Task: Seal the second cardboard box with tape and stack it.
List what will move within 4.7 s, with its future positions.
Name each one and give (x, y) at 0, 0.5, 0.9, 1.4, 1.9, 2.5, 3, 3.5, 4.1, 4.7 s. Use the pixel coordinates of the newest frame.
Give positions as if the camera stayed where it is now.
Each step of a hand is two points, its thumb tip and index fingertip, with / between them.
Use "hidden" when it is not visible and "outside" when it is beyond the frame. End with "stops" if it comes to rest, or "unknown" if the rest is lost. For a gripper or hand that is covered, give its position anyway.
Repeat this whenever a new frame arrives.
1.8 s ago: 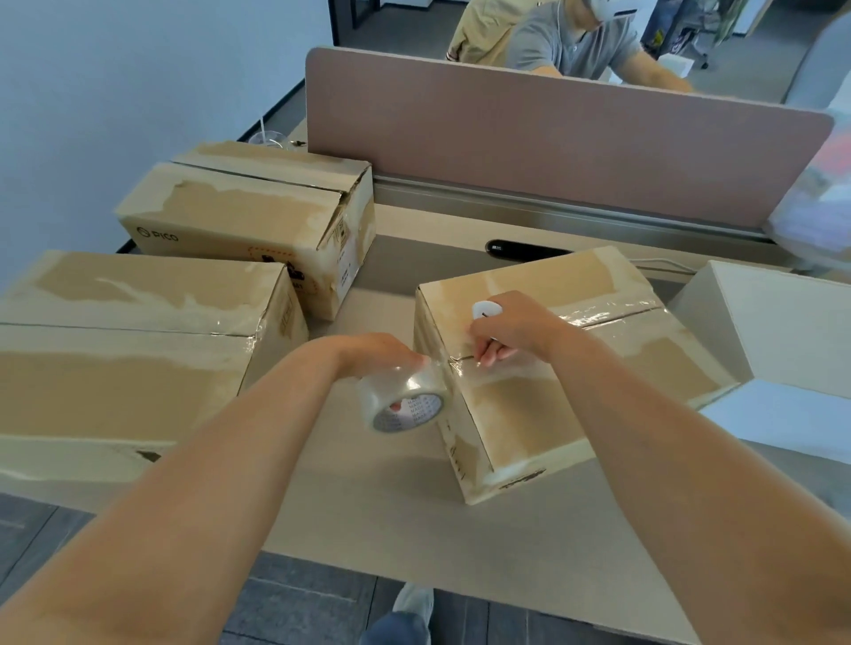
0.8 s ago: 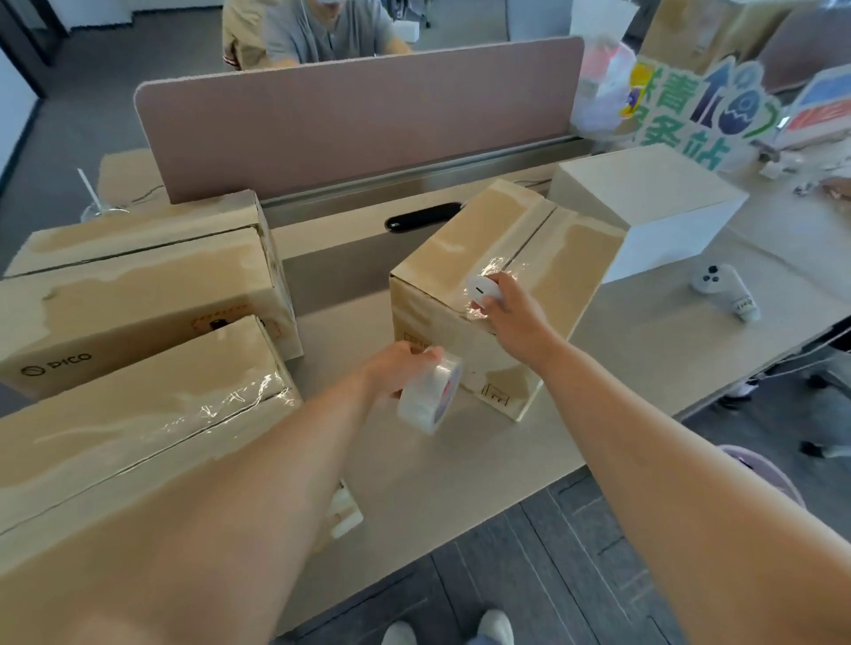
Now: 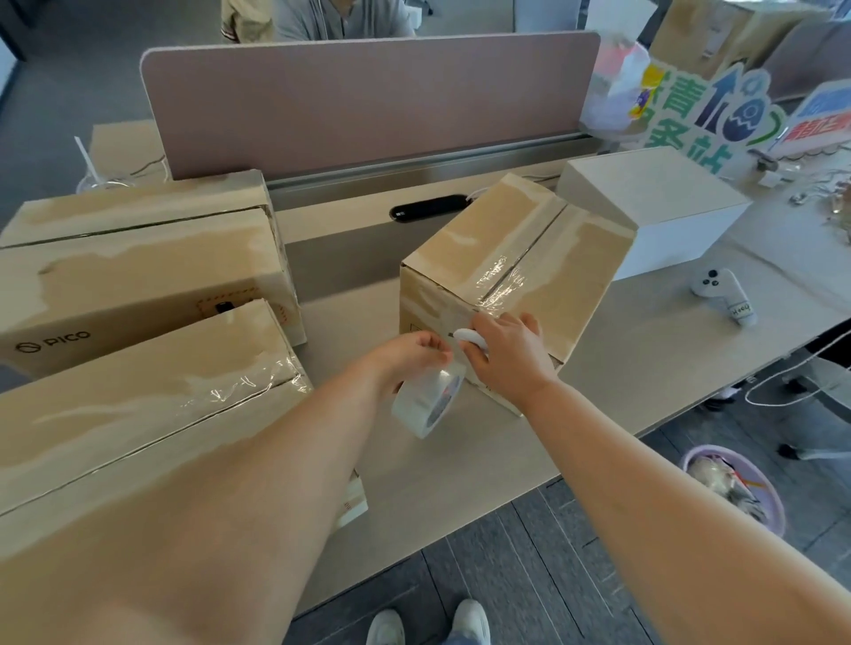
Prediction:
clear tape roll: (428, 398) (432, 398) (434, 397) (413, 400) (432, 354) (426, 310) (361, 250) (328, 282) (342, 275) (390, 269)
small white round cutter: (468, 339) (458, 335) (458, 332) (458, 333) (443, 292) (446, 249) (371, 230) (354, 259) (381, 256) hidden
brown PICO cardboard box: (513, 282) (514, 281) (513, 280) (519, 279) (535, 281) (535, 281) (528, 273) (504, 246) (508, 248) (520, 252)
left hand: (453, 354)/(453, 355) (458, 346)/(455, 355) (456, 342)/(452, 351) (431, 354)/(433, 359) (447, 300)/(441, 312) (430, 253)/(364, 226) (366, 255)/(347, 239) (355, 285)/(360, 278) (371, 257)/(371, 255) (448, 238)/(397, 237)
right hand: (466, 339)/(472, 338) (468, 334)/(463, 330) (465, 319)/(462, 325) (462, 324)/(463, 331) (445, 287)/(432, 298) (446, 241)/(435, 244) (437, 254)/(423, 227) (416, 210)/(418, 186) (447, 215)/(440, 194) (531, 221)/(546, 190)

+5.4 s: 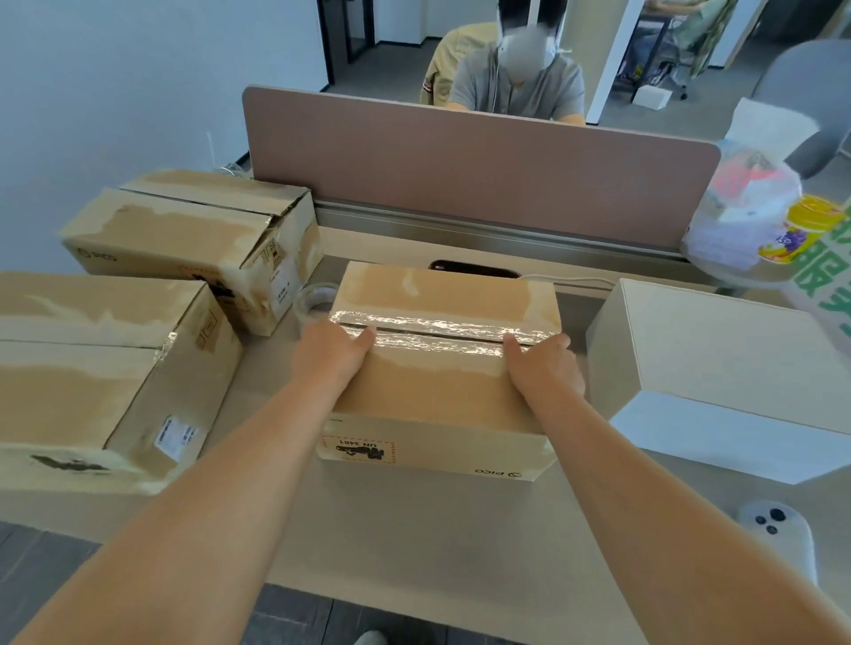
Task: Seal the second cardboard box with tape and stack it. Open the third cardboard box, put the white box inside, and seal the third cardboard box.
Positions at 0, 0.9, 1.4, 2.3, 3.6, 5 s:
brown PICO cardboard box: (439, 370) outside outside outside (37, 344) (37, 344)
brown PICO cardboard box: (199, 242) hidden hidden hidden (254, 235) (241, 198)
left hand: (370, 322)/(340, 331) outside outside outside (216, 200)/(218, 187) (249, 182)/(255, 159)
right hand: (512, 336)/(554, 349) (242, 184)/(329, 151) outside/(57, 185) (10, 228)/(106, 214) (304, 208)/(303, 212) (289, 178)/(293, 182)

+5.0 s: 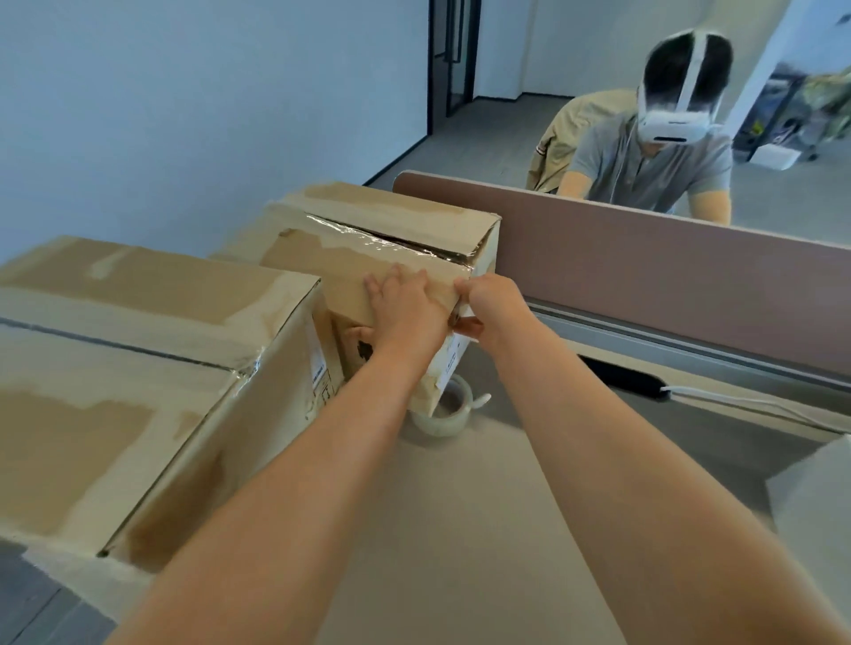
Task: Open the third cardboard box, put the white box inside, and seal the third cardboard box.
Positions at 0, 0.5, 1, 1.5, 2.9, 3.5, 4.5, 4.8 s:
brown PICO cardboard box: (372, 273) (583, 464) outside outside outside outside (583, 585) (592, 581)
left hand: (418, 293)/(422, 262) (596, 431)/(570, 377) (682, 623)/(654, 551) (732, 623)/(713, 539) outside (606, 624)/(588, 525) (554, 418)/(526, 402) (565, 431)/(534, 389)
right hand: (455, 286)/(452, 284) (749, 477)/(737, 464) outside outside outside outside/(756, 588) (641, 441)/(640, 433) (625, 460)/(649, 416)

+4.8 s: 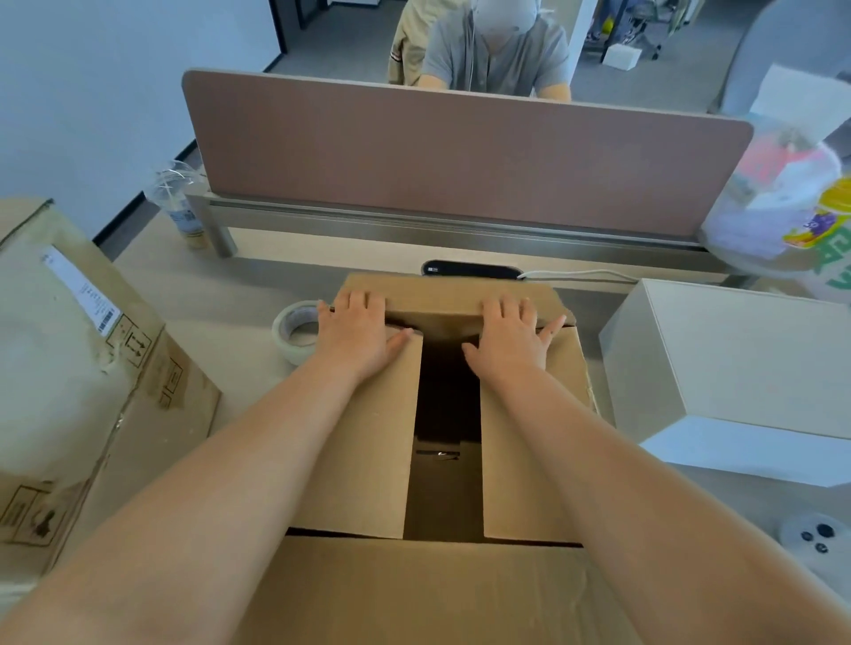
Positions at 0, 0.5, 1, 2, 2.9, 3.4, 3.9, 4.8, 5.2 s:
brown PICO cardboard box: (445, 446) (445, 431) (452, 425) (442, 448) (425, 436) (422, 435) (408, 434) stops
white box: (731, 375) (731, 375) (731, 375) (731, 375) (731, 375) (731, 375) (731, 375) (701, 374) (750, 343)
left hand: (410, 324)/(380, 293) (427, 457)/(436, 405) (413, 432)/(422, 411) (294, 544)/(292, 452) (259, 474)/(257, 424) (306, 462)/(268, 392) (579, 396)/(551, 337) (693, 349)/(643, 344) (781, 332)/(713, 313)
right hand: (467, 338)/(484, 294) (514, 419)/(468, 374) (501, 471)/(487, 423) (579, 521)/(576, 432) (566, 466)/(567, 417) (562, 456)/(559, 411) (712, 416)/(719, 369) outside outside

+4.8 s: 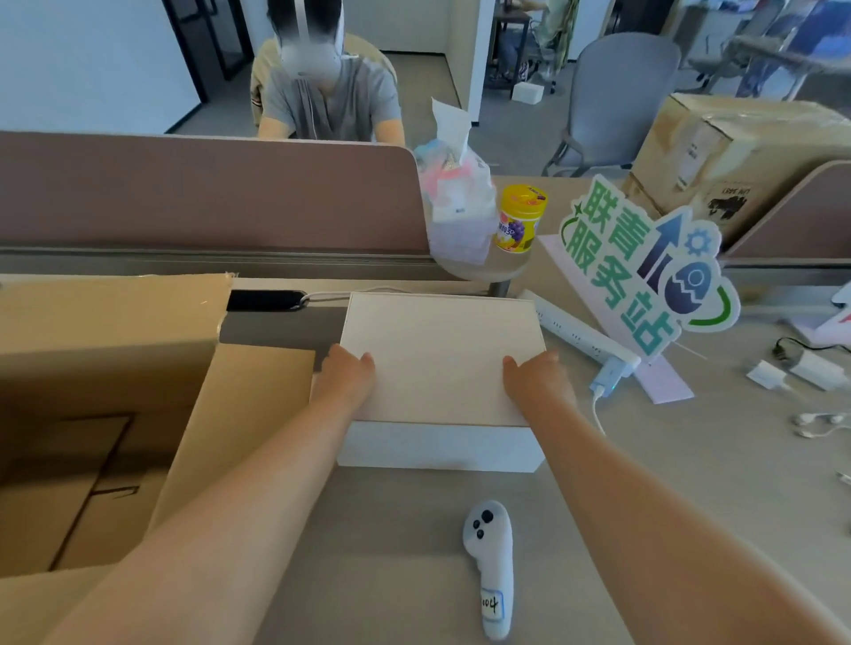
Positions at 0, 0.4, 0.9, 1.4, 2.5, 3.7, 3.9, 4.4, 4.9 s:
brown PICO cardboard box: (113, 446) (113, 446) (113, 446) (113, 446) (113, 446) (113, 446) (113, 446) (137, 462) (135, 460)
white box: (441, 376) (459, 346) (422, 300) outside outside (94, 444) (88, 447) (65, 458) (65, 458)
left hand: (364, 353)/(336, 353) (389, 330)/(355, 318) (284, 311)/(231, 278) outside outside outside outside outside outside
right hand: (509, 357)/(549, 361) (549, 337)/(585, 349) (568, 328)/(626, 341) (46, 386)/(188, 367) (28, 459)/(123, 438) (176, 454)/(233, 435) (165, 468)/(217, 434) (116, 534)/(192, 504) (111, 581)/(196, 536)

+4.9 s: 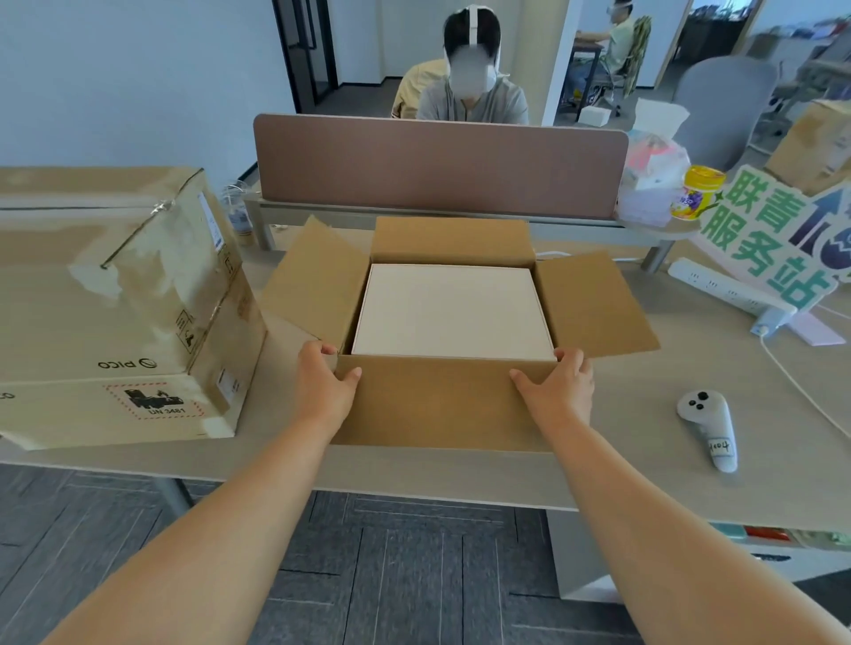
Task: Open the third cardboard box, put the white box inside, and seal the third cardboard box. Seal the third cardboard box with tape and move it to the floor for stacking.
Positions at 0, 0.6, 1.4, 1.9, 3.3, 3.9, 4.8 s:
clear tape roll: hidden (326, 291) (326, 291) (326, 291) (326, 291) (330, 291) (364, 229)
small white round cutter: hidden hidden hidden hidden hidden (362, 285) (378, 195)
brown PICO cardboard box: (449, 335) (453, 329) (449, 325) (453, 323) (462, 320) (463, 310) (458, 313)
left hand: (356, 364)/(332, 350) (365, 340)/(365, 346) (361, 327)/(337, 313) (365, 258)/(353, 254) (382, 261)/(369, 266) (343, 307)/(343, 318) (374, 246)/(355, 234)
right hand: (518, 370)/(559, 353) (557, 328)/(542, 358) (506, 329)/(526, 275) (421, 296)/(436, 275) (424, 261)/(436, 247) (416, 260)/(429, 241) (423, 263)/(436, 246)

